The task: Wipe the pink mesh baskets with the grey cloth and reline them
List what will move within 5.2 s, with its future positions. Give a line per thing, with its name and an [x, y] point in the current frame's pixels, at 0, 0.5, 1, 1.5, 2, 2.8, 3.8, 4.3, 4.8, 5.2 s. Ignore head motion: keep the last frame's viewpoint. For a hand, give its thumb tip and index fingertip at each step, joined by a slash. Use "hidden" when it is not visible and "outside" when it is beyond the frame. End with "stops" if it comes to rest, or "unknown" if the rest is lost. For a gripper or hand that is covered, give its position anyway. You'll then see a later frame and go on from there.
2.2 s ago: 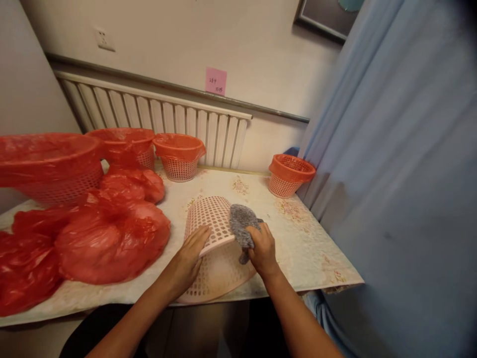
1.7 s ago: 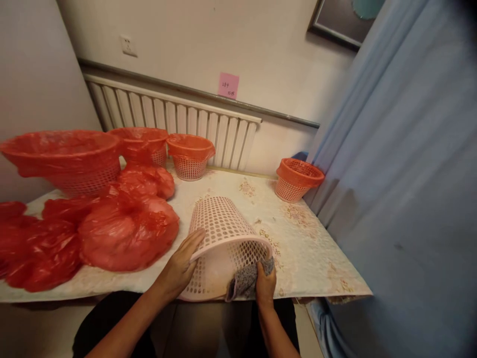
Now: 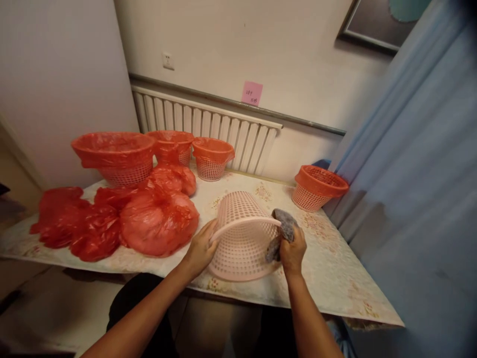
pink mesh basket: [243, 236] [239, 240] [244, 239] [236, 240] [238, 239] [250, 235] [256, 234] [265, 242] [257, 239] [257, 238]
grey cloth: [281, 231] [260, 220] [268, 267] [261, 218] [270, 229] [287, 249] [291, 271] [257, 233] [285, 247] [288, 250]
left hand: [215, 238]/[219, 220] [225, 237]/[240, 220] [220, 237]/[233, 222] [219, 237]/[230, 221] [213, 243]/[225, 225] [247, 263]/[249, 260] [251, 247]/[253, 243] [249, 254]/[253, 246] [250, 252]/[250, 249] [245, 252]/[247, 248]
right hand: [284, 233]/[283, 225] [267, 231]/[258, 222] [280, 254]/[286, 250] [270, 230]/[263, 221] unknown

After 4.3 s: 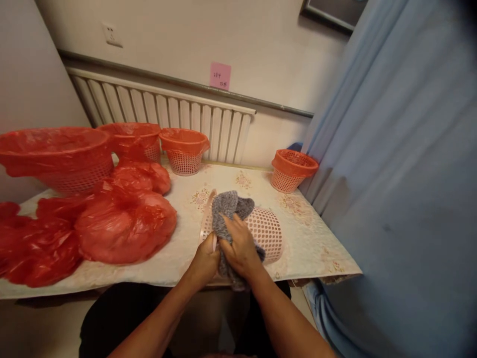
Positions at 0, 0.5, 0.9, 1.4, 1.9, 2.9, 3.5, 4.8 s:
pink mesh basket: [241, 231] [234, 229] [234, 228] [239, 227] [231, 227] [228, 223] [221, 224] [219, 221]
grey cloth: [233, 224] [263, 232] [265, 234] [237, 227] [265, 233] [229, 219] [260, 230] [255, 225]
left hand: [226, 245]/[230, 237] [227, 243]/[228, 240] [222, 244]/[225, 240] [221, 247]/[225, 233] [222, 244]/[225, 242] [218, 250]/[221, 243] [217, 236]/[216, 233] [205, 238]/[211, 245]
right hand: [227, 237]/[221, 215] [265, 227]/[259, 211] [269, 239]/[268, 222] [229, 252]/[222, 228] [268, 242]/[260, 224] [219, 250]/[211, 225] [257, 237]/[256, 220] [257, 229]/[258, 213]

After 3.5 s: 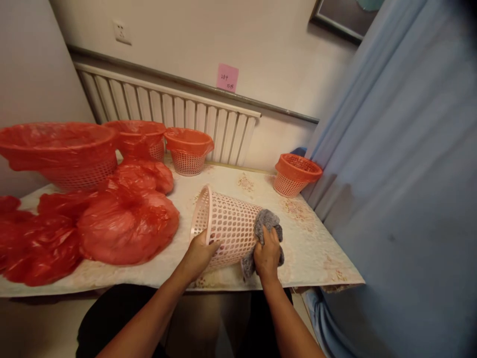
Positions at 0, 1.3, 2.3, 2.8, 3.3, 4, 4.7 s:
grey cloth: [265, 235] [260, 229] [235, 218] [269, 231] [234, 213] [232, 220] [240, 218]
left hand: [223, 240]/[222, 237] [211, 241]/[216, 248] [213, 213]/[224, 220] [213, 212]/[226, 225] [209, 207]/[221, 212] [201, 241]/[212, 240] [206, 227]/[214, 236]
right hand: [262, 242]/[262, 224] [262, 234]/[263, 217] [231, 245]/[222, 224] [272, 231]/[271, 218] [219, 230]/[211, 210] [215, 249]/[209, 227] [232, 230]/[228, 213]

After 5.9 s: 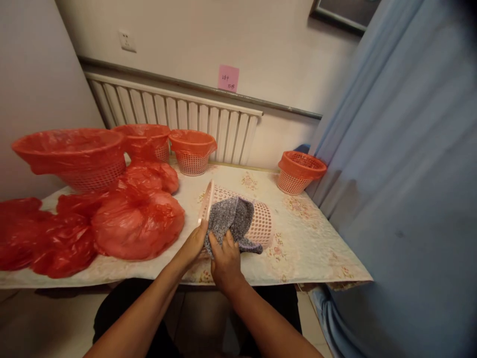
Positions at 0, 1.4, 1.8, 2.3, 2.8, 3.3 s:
grey cloth: [231, 222] [230, 223] [233, 218] [270, 228] [232, 207] [233, 216]
left hand: [208, 221]/[216, 235] [209, 206]/[222, 215] [209, 226]/[218, 231] [211, 228]/[219, 235] unknown
right hand: [215, 253]/[210, 232] [215, 253]/[208, 233] [223, 247]/[216, 226] [270, 228]/[271, 214] [221, 228]/[214, 208] [219, 242]/[213, 221]

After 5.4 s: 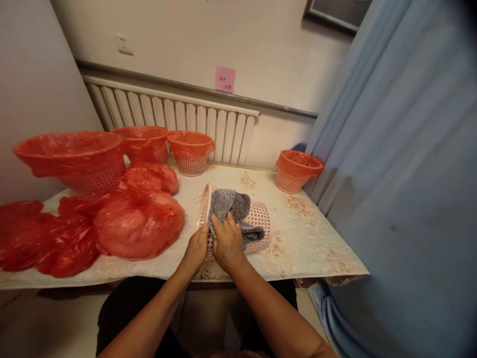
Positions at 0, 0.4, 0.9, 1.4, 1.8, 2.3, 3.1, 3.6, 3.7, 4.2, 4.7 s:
grey cloth: [232, 213] [236, 214] [269, 229] [232, 210] [255, 218] [265, 227] [231, 217] [254, 219] [264, 224] [251, 215] [230, 223]
left hand: [207, 222]/[217, 228] [208, 221]/[218, 227] [209, 221]/[220, 226] [209, 218]/[219, 225] [209, 218]/[219, 225] [211, 216]/[222, 223] [208, 223]/[218, 227] [207, 231]/[215, 238] [207, 231]/[216, 238] [208, 229]/[217, 239] [205, 216]/[219, 225]
right hand: [216, 235]/[213, 214] [230, 237]/[225, 215] [262, 234]/[264, 218] [216, 236]/[212, 213] [248, 235]/[246, 216] [258, 232]/[261, 217] [216, 250]/[213, 226] [245, 235]/[245, 218] [257, 233]/[259, 217] [245, 224]/[240, 206] [217, 255]/[208, 233]

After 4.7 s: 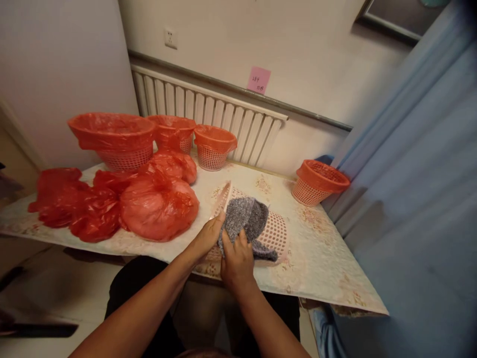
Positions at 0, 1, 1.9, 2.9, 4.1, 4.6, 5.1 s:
grey cloth: [246, 223] [284, 237] [246, 221] [282, 235] [255, 224] [281, 240] [281, 244]
left hand: [225, 212]/[235, 223] [224, 224]/[229, 236] [223, 216]/[231, 227] [224, 219]/[227, 234] unknown
right hand: [228, 252]/[224, 228] [279, 241]/[286, 227] [228, 248]/[225, 226] [280, 236]/[287, 224] [244, 250]/[243, 227] [275, 247]/[284, 232] [276, 249]/[285, 235]

